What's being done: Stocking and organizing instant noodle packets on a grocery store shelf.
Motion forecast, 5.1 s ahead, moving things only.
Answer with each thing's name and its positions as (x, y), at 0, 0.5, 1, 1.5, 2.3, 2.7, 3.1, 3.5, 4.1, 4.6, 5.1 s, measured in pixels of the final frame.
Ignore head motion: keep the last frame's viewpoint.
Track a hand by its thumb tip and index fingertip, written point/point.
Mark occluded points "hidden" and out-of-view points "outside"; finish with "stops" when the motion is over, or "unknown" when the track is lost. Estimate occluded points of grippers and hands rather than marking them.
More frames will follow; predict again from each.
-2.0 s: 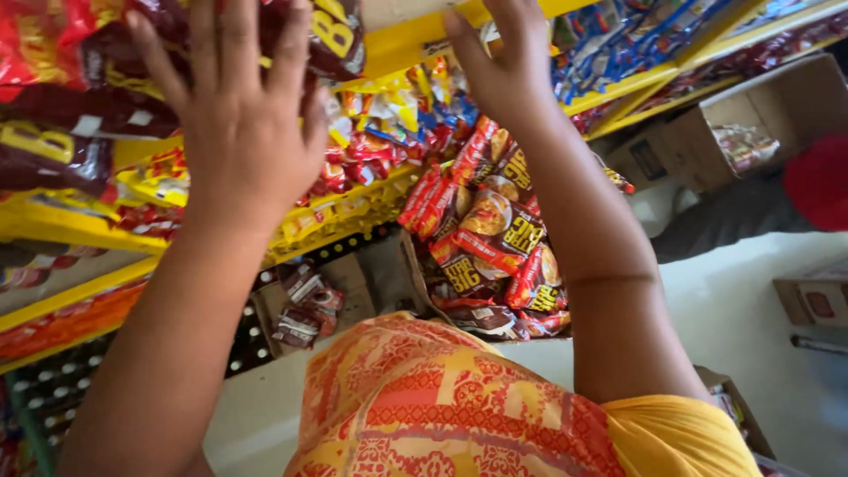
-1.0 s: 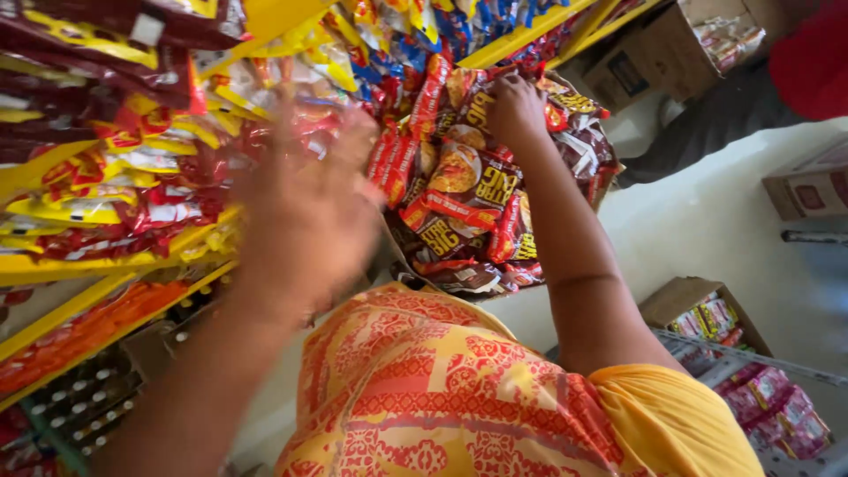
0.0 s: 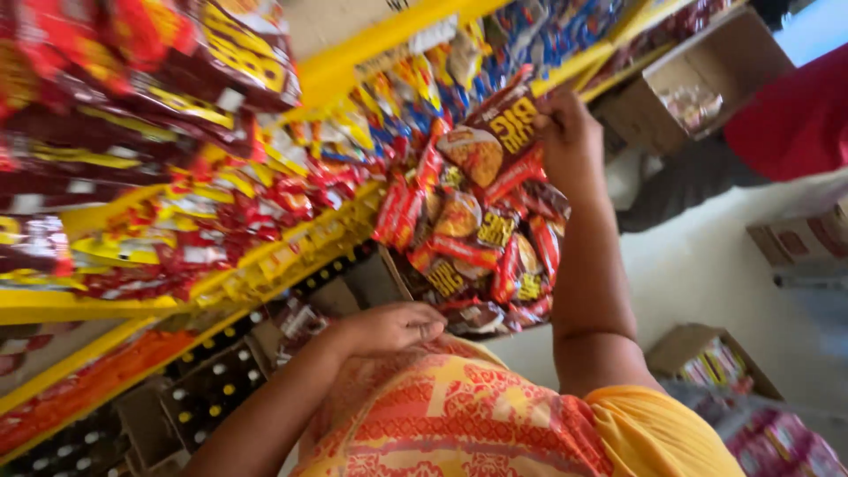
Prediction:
red and brown noodle packet: (493, 140) (430, 195) (432, 147) outside outside outside stops
red and brown noodle packet: hidden hidden hidden hidden hidden (518, 183) (516, 175) (447, 188) (314, 195) (384, 150) outside
left hand: (438, 327)/(444, 333) (413, 228)/(410, 198) (302, 102)/(342, 80) (255, 98)/(198, 14) (310, 89)/outside (301, 76)/outside (304, 93)/(266, 15) (346, 166)/(376, 145) (285, 197)/(289, 157) (144, 246)/(209, 152) (35, 299)/(135, 190)
right hand: (539, 119)/(544, 114) (494, 152)/(498, 142) (439, 146)/(419, 103) (254, 41)/outside (336, 33)/outside (518, 162)/(547, 133) (528, 175)/(535, 152) (462, 230)/(478, 182) (385, 232)/(395, 193) (394, 128)/(409, 99) outside

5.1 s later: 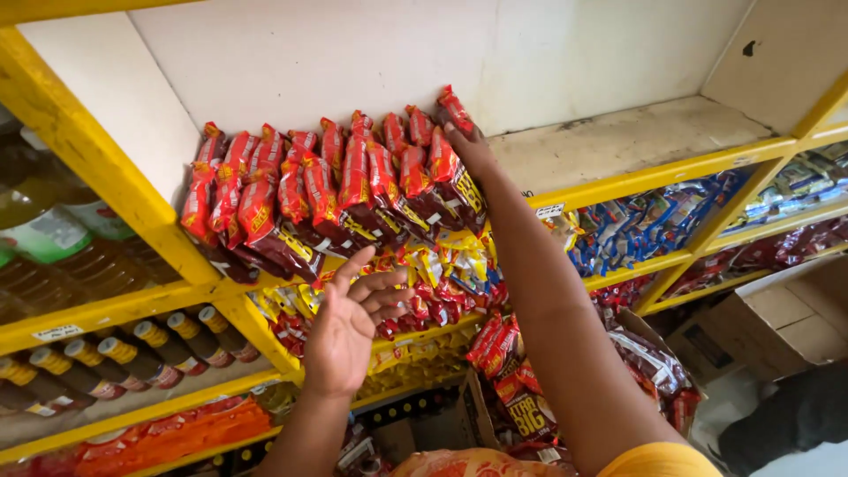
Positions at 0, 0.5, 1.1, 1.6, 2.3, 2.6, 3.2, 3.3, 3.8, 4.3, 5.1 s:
red and brown noodle packet: (548, 376) (548, 376) (556, 377) (544, 359) (538, 195) (480, 174) (499, 188) stops
red and brown noodle packet: hidden hidden hidden hidden (537, 391) (537, 391) (537, 391) (537, 391) (539, 386) (519, 316) (495, 110)
left hand: (327, 285)/(372, 250) (378, 304)/(407, 284) (477, 334)/(489, 338) (477, 362)/(482, 365) (475, 269)/(474, 227) (447, 270)/(449, 242) (444, 321)/(452, 313) (447, 323)/(455, 318) (466, 332)/(468, 327) (493, 361)/(487, 341) (470, 326)/(480, 297)
right hand: (447, 130)/(459, 121) (501, 179)/(506, 158) (550, 409)/(556, 339) (543, 360)/(553, 341) (506, 242)/(544, 204) (463, 201)/(484, 159) (555, 293)/(554, 283) (558, 325)/(559, 316) (537, 363)/(543, 357) (536, 317)/(534, 298) (488, 144)/(505, 113)

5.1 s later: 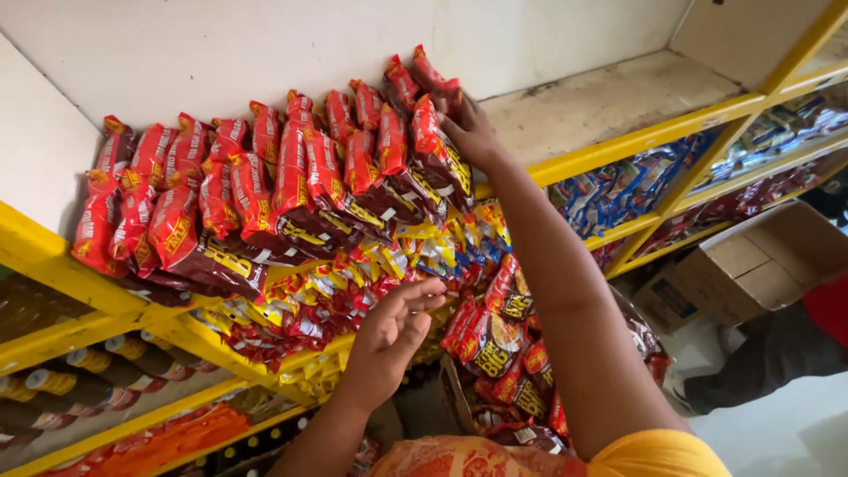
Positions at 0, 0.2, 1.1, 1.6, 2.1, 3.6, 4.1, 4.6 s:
red and brown noodle packet: (439, 82) (440, 84) (447, 120) stops
red and brown noodle packet: (509, 285) (509, 285) (510, 284) (499, 306) (465, 295) (469, 148) (458, 151) (481, 144)
left hand: (425, 324)/(435, 289) (405, 320)/(417, 291) (427, 309)/(436, 298) (443, 306)/(445, 290) (465, 315)/(458, 293) (193, 335)/(111, 346) (129, 325)/(55, 333) (171, 320)/(108, 315)
right hand: (442, 117)/(458, 81) (450, 108)/(459, 87) (512, 275)/(524, 251) (524, 283)/(523, 274) (469, 360)/(485, 301) (471, 179)/(484, 135) (464, 178)/(477, 136) (462, 189)/(495, 135)

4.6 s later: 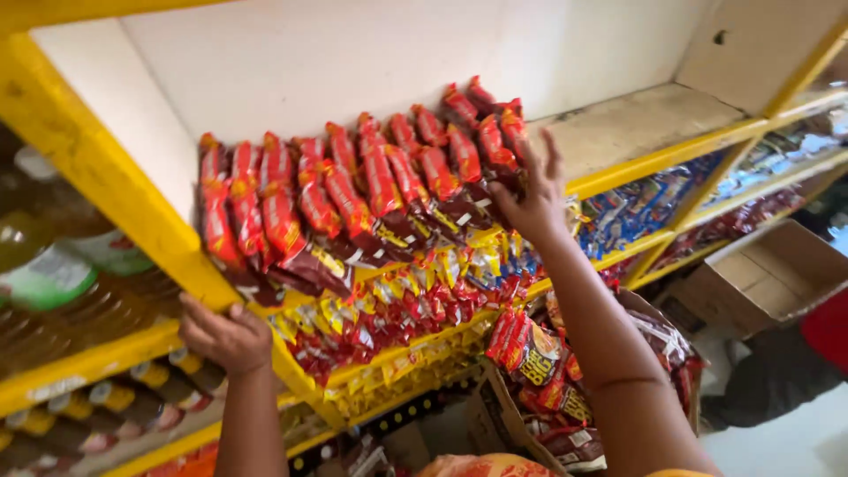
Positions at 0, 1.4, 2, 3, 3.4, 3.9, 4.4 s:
red and brown noodle packet: (518, 143) (579, 300) (549, 302) hidden hidden hidden hidden
bunch of red and brown noodle packets: hidden hidden hidden (414, 182) (416, 172) (481, 156) hidden
left hand: (234, 303)/(182, 296) (225, 301)/(187, 290) (226, 297)/(175, 289) (206, 311)/(160, 300) (201, 303)/(152, 291) (226, 274)/(184, 265) (231, 263)/(180, 252)
right hand: (496, 186)/(527, 138) (598, 299)/(596, 288) (541, 292)/(551, 278) (412, 228)/(417, 159) (419, 217)/(426, 151) (439, 218)/(451, 153) (248, 251)/(205, 243)

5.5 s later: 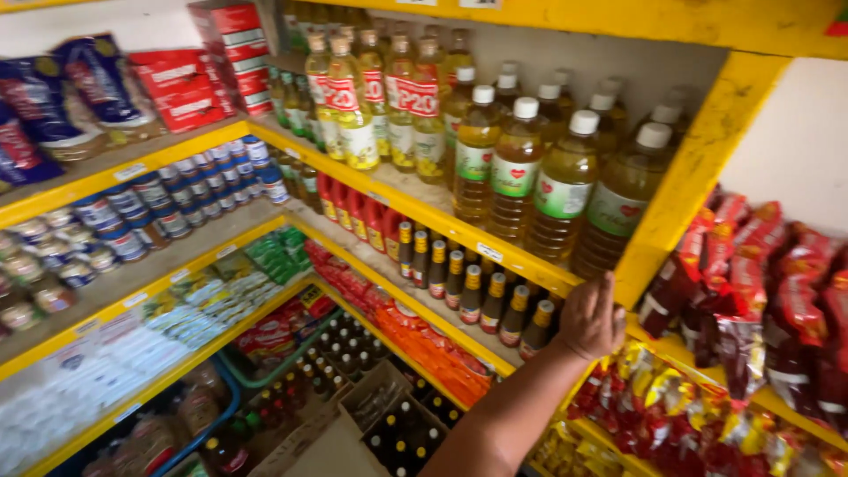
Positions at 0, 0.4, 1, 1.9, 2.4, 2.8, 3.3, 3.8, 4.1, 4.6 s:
large bunch of red and brown noodle packets: (742, 305) (742, 305) (778, 322) outside outside outside outside stops
left hand: (618, 309)/(604, 272) (589, 316)/(575, 282) (653, 334)/(636, 282) outside/(807, 451) outside outside outside (676, 272)/(636, 242) (693, 260)/(648, 228) outside
right hand: (601, 304)/(611, 290) (764, 431)/outside (684, 360)/(777, 299) outside outside outside outside outside outside outside

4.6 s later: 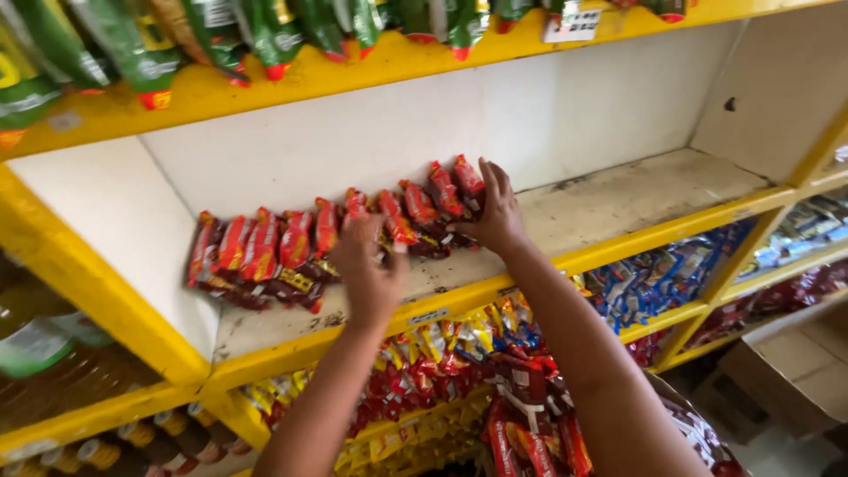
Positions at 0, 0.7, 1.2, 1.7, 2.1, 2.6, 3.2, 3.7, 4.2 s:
red and brown noodle packet: (449, 199) (447, 202) (542, 289) hidden hidden hidden hidden hidden hidden
red and brown noodle packet: (472, 186) (475, 197) (685, 357) (650, 465) hidden hidden hidden hidden hidden
pair of red and brown noodle packets: (411, 219) (411, 219) (411, 219) (411, 219) (411, 219) (411, 219) (396, 225) (449, 216) (655, 376)
left hand: (393, 241)/(371, 213) (450, 236)/(453, 215) (521, 348)/(533, 320) outside outside/(552, 475) (511, 455)/(522, 421) (358, 265)/(324, 237) (382, 263)/(352, 235) (366, 262)/(352, 243)
right hand: (450, 228)/(483, 158) (485, 208)/(488, 189) (740, 376)/(729, 359) outside/(654, 457) (638, 476)/(654, 445) (557, 335)/(564, 308) (392, 275)/(387, 217) (450, 230)/(472, 205) (677, 397)/(705, 373)

